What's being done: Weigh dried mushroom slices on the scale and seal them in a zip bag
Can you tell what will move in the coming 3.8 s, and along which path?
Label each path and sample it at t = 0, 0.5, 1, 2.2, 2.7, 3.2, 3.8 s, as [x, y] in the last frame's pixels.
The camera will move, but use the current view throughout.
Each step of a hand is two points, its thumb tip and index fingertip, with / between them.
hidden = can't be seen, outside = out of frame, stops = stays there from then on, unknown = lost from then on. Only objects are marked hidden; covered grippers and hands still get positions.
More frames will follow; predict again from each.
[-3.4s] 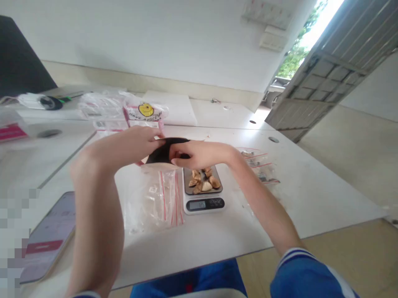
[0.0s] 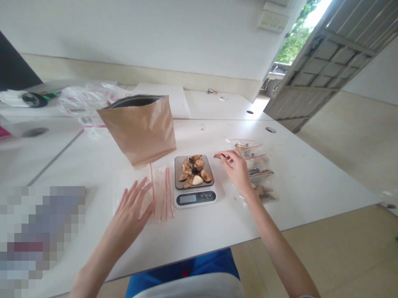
brown mushroom slice: [219, 156] [198, 164] hidden hidden hidden hidden hidden
dark mushroom slice: hidden hidden [196, 160] [219, 165] stops
pale mushroom slice: [197, 180] [197, 180] [197, 180] [197, 180] [197, 180] [197, 180] [231, 160]
left hand: [152, 203]/[152, 186] [152, 207]/[152, 187] [152, 207]/[150, 186] [151, 206]/[152, 188] [146, 206]/[151, 194] stops
right hand: [222, 156]/[217, 155] [210, 157]/[205, 157] [198, 161]/[198, 161] [217, 167]/[215, 164] [222, 171]/[214, 164] [201, 180]/[197, 172] [230, 161]/[228, 155]

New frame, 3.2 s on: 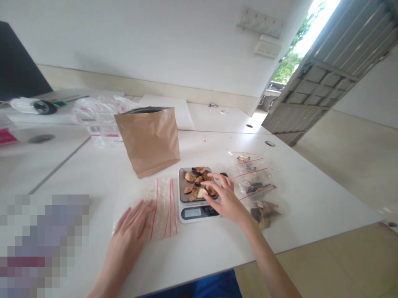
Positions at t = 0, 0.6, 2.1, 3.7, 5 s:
clear zip bag with red seal: [137, 210] [137, 210] [137, 210] hidden [157, 179]
dark mushroom slice: [224, 175] [224, 175] [204, 187] hidden hidden
pale mushroom slice: [202, 193] [234, 173] stops
right hand: [206, 192]/[202, 184] [234, 174]/[231, 168] [213, 187]/[207, 185] [177, 210]/[181, 204] [212, 186]/[213, 180]

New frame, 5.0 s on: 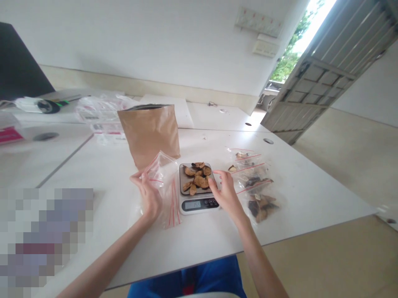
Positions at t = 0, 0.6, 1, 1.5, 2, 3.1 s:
handful of dried mushroom slices: [202, 181] [210, 181] [202, 168] [162, 181] [157, 178] [162, 183]
handful of dried mushroom slices: [193, 175] [193, 175] [193, 175] [193, 175] [191, 172] [178, 152]
right hand: [211, 180]/[212, 174] [209, 182]/[211, 179] [200, 170]/[202, 166] [172, 162]/[171, 158] [182, 185]/[183, 166] [180, 148]/[179, 140]

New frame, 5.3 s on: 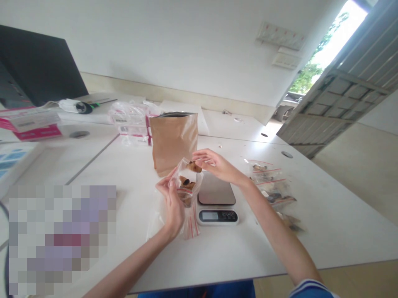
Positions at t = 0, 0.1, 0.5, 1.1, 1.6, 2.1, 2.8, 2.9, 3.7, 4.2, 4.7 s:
clear zip bag with red seal: [186, 184] [186, 183] [184, 179] [198, 210] [196, 217] [194, 220] [196, 221] [196, 221] [195, 225] [193, 229] [196, 227]
handful of dried mushroom slices: [185, 197] [185, 197] [186, 195] [185, 213] [182, 222] [182, 224] [184, 225] [183, 225] [181, 231] [178, 236] [182, 234]
handful of dried mushroom slices: [192, 170] [191, 172] [186, 180] [207, 214] [204, 223] [203, 224] [205, 224] [204, 225] [205, 232] [203, 235] [206, 234]
right hand: [198, 161]/[193, 155] [200, 161]/[196, 156] [194, 192]/[195, 178] [219, 194]/[214, 194] [225, 200]/[213, 208] [225, 198]/[218, 206] [218, 204]/[218, 204] [218, 205]/[218, 206] [216, 206]/[211, 204] [216, 207]/[211, 206] [213, 211]/[209, 211]

